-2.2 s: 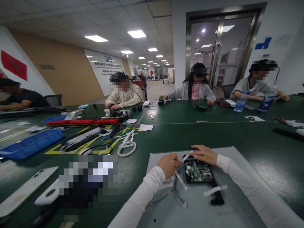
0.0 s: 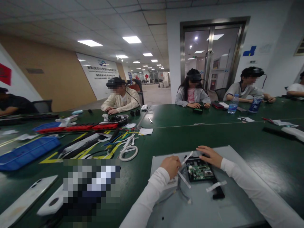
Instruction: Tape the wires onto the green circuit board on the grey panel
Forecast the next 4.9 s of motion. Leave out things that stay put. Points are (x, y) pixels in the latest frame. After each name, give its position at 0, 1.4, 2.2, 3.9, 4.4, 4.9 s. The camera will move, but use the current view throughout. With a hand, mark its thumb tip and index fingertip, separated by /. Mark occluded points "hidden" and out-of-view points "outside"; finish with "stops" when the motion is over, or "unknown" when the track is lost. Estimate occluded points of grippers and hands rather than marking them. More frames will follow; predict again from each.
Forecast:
grey panel: (204, 198) outside outside hidden hidden hidden
green circuit board with black frame and wires: (200, 171) (200, 171) (200, 171) hidden hidden (265, 140)
white tape strip: (216, 186) (216, 186) (216, 186) hidden hidden (256, 152)
white tape strip: (187, 158) outside stops
left hand: (177, 167)/(182, 168) (162, 188)/(158, 175) (140, 186)/(138, 175) (150, 185)/(144, 174) (151, 187)/(146, 175) (152, 186)/(147, 175)
right hand: (201, 157)/(197, 149) (270, 226)/(264, 205) outside/(241, 206) unknown

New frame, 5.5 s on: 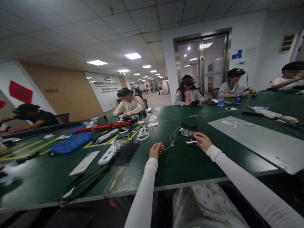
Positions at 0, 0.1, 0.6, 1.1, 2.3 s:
green circuit board with black frame and wires: (188, 133) (187, 134) (187, 136) (189, 137) (192, 144)
white tape strip: (191, 142) (191, 144) (193, 146) (188, 141) (147, 147)
left hand: (160, 143)/(162, 143) (162, 143)/(163, 143) (188, 147)/(188, 143) (180, 144)/(182, 142) (144, 153)/(145, 153)
right hand: (196, 137)/(196, 135) (195, 138)/(195, 136) (195, 141)/(195, 138) (196, 140)/(196, 138) (198, 146)/(198, 140)

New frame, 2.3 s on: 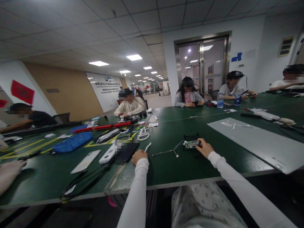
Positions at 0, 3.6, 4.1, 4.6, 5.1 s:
grey panel: (253, 138) hidden (215, 138) (195, 152) (195, 152)
green circuit board with black frame and wires: (191, 144) (194, 147) (187, 141) (194, 148) (197, 150)
left hand: (145, 153)/(145, 153) (190, 155)/(190, 136) (183, 154)/(180, 130) (191, 160)/(187, 136) (196, 160)/(191, 139)

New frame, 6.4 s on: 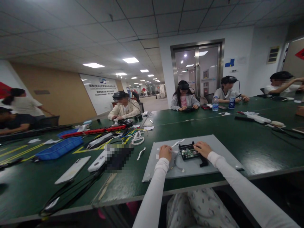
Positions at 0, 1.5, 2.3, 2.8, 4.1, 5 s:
white tape strip: (173, 152) (172, 145) (174, 146) (174, 147) (175, 157) (176, 158)
left hand: (169, 152)/(172, 150) (172, 147)/(172, 146) (173, 146)/(172, 148) (174, 147)/(173, 149) (170, 152)/(170, 152) (171, 155)/(171, 153)
right hand: (195, 147)/(194, 146) (180, 156)/(177, 152) (182, 156)/(179, 153) (181, 156)/(179, 155) (181, 160)/(180, 160) (181, 162)/(180, 162)

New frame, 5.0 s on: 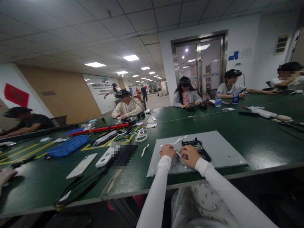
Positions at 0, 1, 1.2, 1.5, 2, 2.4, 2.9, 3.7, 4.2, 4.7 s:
white tape strip: (181, 139) (181, 139) (181, 139) (181, 139) (181, 139) (181, 139) (180, 141) (185, 140) (189, 140) (203, 151)
left hand: (174, 151)/(174, 149) (173, 151)/(174, 149) (173, 151)/(174, 149) (173, 151)/(174, 149) (176, 147)/(177, 144) (181, 144)/(181, 142) (179, 144)/(177, 140) (181, 148)/(182, 139) (180, 147)/(183, 143) (193, 156)/(196, 151)
right hand: (184, 158)/(183, 158) (185, 159)/(183, 159) (185, 158)/(184, 160) (185, 158)/(184, 160) (185, 158)/(184, 159) (184, 158)/(183, 159) (184, 158)/(183, 159) (190, 146)/(190, 135) (198, 140)/(199, 138) (211, 146)/(210, 144)

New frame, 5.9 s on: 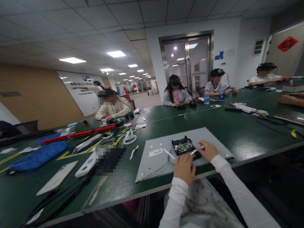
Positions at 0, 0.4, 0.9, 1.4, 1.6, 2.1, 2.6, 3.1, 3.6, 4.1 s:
left hand: (195, 165)/(195, 157) (195, 165)/(195, 157) (195, 165)/(195, 157) (195, 165)/(194, 154) (194, 164)/(193, 154) (194, 164)/(193, 155) (195, 165)/(193, 156) (193, 165)/(193, 156) (141, 150)/(139, 146) (134, 154)/(132, 151)
right hand: (200, 149)/(198, 145) (201, 149)/(199, 144) (206, 146)/(202, 141) (207, 146)/(203, 140) (207, 146)/(204, 140) (206, 147)/(202, 141) (204, 148)/(201, 144) stops

